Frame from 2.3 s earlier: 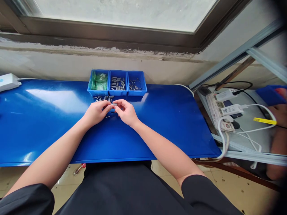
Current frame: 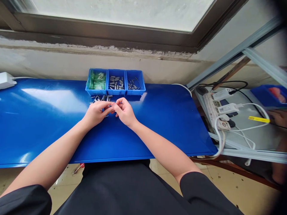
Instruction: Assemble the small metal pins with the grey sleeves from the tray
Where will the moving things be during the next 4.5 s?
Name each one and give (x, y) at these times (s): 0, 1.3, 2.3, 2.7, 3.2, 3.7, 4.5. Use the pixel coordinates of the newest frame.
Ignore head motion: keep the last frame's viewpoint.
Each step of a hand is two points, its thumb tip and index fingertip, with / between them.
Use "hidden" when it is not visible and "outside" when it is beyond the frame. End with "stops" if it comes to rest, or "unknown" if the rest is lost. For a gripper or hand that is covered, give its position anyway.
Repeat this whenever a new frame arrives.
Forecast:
thin metal pin: (113, 111) (113, 111) (115, 105) (113, 103) stops
right hand: (111, 103)/(116, 105) (119, 91)/(120, 87) (116, 104)/(116, 105) (115, 103)/(114, 102) stops

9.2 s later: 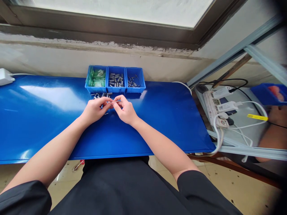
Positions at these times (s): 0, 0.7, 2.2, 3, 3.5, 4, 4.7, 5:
blue three-compartment parts tray: (115, 79) (115, 79) (115, 79) (115, 79) (115, 79) (115, 79) (114, 79) (108, 79)
thin metal pin: (116, 102) (113, 101) (113, 100) (124, 89) (134, 85) hidden hidden hidden
left hand: (112, 104)/(112, 102) (109, 102)/(110, 102) (109, 102)/(108, 100) (107, 100)/(108, 102) (107, 101)/(108, 103) (108, 101)/(107, 103) (100, 95)/(98, 86) (99, 94)/(97, 86)
right hand: (112, 102)/(113, 103) (114, 98)/(113, 108) (115, 98)/(114, 105) (128, 87)/(125, 94) (133, 84)/(131, 90) (130, 90)/(128, 86) (129, 90)/(125, 88) (123, 94)/(120, 85)

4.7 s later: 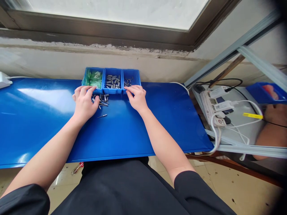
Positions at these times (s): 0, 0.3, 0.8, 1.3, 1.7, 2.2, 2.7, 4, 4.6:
thin metal pin: (103, 116) (103, 116) (103, 116) (104, 116) (111, 102) stops
left hand: (98, 96)/(96, 87) (97, 96)/(95, 88) (95, 95)/(98, 94) (105, 103)/(108, 102) (106, 103)/(108, 101) (106, 102)/(106, 101) (107, 103)/(106, 105) (106, 102)/(106, 101) (107, 102)/(106, 103)
right hand: (127, 91)/(123, 89) (122, 95)/(118, 87) (110, 108)/(105, 106) (106, 116)/(105, 117) (113, 102)/(113, 103) (114, 100)/(113, 101) (112, 101)/(110, 101) stops

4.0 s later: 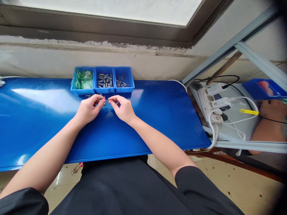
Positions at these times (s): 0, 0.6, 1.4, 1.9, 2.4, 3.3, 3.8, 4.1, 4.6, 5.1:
thin metal pin: (107, 100) (107, 100) (107, 100) (108, 101) (107, 101) (108, 102) (108, 101) (123, 86) hidden hidden
right hand: (108, 101)/(107, 100) (108, 101)/(107, 100) (107, 102)/(106, 101) (109, 101)/(107, 101) (107, 103)/(105, 101) (107, 102)/(108, 105) (109, 98)/(111, 105) (124, 87)/(123, 87) (125, 88)/(122, 85) (122, 94)/(122, 84)

